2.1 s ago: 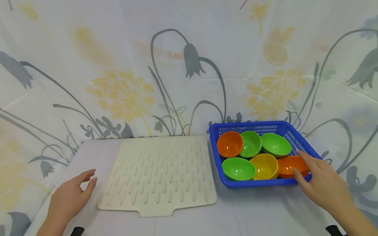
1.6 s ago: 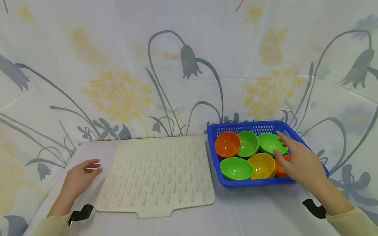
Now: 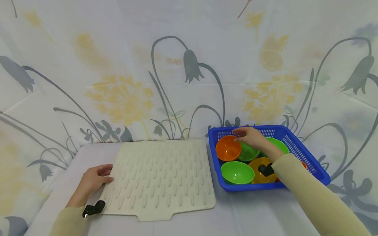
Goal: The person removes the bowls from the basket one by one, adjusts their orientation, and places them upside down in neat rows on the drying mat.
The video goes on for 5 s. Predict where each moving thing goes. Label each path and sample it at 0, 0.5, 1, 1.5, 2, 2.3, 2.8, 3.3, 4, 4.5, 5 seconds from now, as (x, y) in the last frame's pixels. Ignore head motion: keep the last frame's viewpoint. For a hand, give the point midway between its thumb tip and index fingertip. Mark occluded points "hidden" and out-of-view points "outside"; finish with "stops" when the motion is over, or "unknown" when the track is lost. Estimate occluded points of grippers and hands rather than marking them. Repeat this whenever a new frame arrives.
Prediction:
orange plastic bowl: (229, 148) (229, 148) (231, 146) (236, 139) (232, 143) (228, 150) (218, 161) (205, 174) (193, 179) (190, 186) (191, 187)
left hand: (115, 172) (115, 172) (115, 172) (115, 172) (116, 169) (117, 167) (127, 165) (155, 170) (180, 179) stops
right hand: (234, 136) (235, 141) (238, 139) (245, 132) (243, 135) (239, 141) (230, 151) (217, 163) (207, 168) (204, 174) (203, 176)

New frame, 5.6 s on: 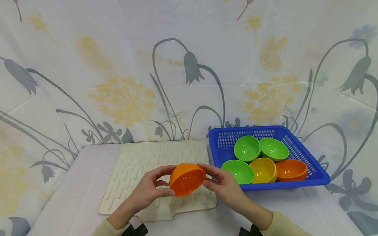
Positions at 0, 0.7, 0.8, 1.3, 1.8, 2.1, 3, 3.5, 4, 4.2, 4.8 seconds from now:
orange plastic bowl: (187, 180) (186, 179) (186, 179) (185, 180) (180, 177) (174, 171) (147, 154) (136, 152) stops
left hand: (179, 177) (181, 182) (181, 183) (180, 179) (177, 177) (173, 172) (146, 153) (135, 150) stops
right hand: (201, 172) (196, 171) (195, 171) (194, 172) (191, 171) (186, 169) (160, 153) (150, 154) (147, 157) (147, 158) (148, 154)

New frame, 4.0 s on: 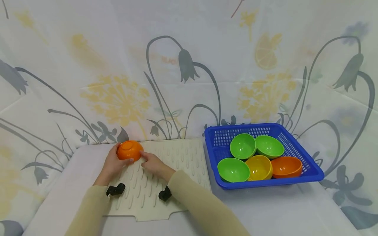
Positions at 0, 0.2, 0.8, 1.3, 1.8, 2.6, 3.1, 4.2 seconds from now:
right hand: (143, 157) (143, 157) (144, 154) (147, 148) (173, 147) (225, 144) (227, 156) (231, 154)

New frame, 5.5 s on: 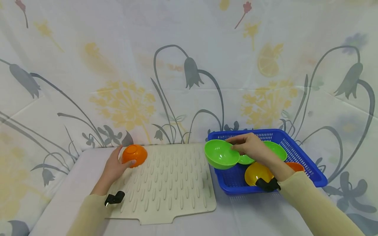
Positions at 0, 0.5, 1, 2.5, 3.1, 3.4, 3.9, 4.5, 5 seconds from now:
green plastic bowl: (222, 154) (215, 162) (201, 174) (192, 174) (186, 173) (189, 177) (189, 179) (189, 180) (185, 177)
left hand: (131, 152) (151, 155) (183, 172) (183, 173) (181, 178) (184, 183) (182, 181) (182, 178) (179, 175)
right hand: (230, 145) (223, 151) (211, 162) (206, 164) (203, 161) (199, 165) stops

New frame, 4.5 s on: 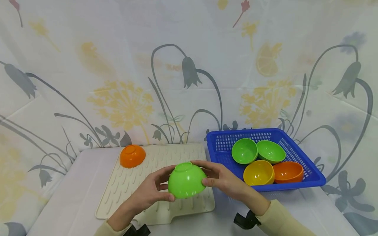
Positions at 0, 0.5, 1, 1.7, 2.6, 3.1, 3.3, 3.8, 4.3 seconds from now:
green plastic bowl: (187, 180) (183, 177) (178, 172) (171, 164) (163, 154) stops
left hand: (181, 178) (178, 175) (175, 171) (168, 163) (161, 151) stops
right hand: (197, 169) (197, 168) (189, 168) (182, 161) (172, 149) (170, 151) (170, 152) (170, 152) (173, 143)

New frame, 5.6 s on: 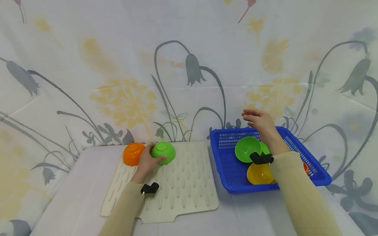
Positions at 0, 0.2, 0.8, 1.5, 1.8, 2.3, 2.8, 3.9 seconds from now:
green plastic bowl: (248, 149) (248, 149) (248, 149) (249, 148) (246, 144) (240, 143) (230, 154) (200, 172)
left hand: (162, 150) (162, 150) (162, 150) (162, 150) (162, 150) (162, 150) (161, 149) (189, 171)
right hand: (245, 113) (255, 122) (253, 138) (256, 138) (254, 134) (247, 134) (238, 143) (211, 157)

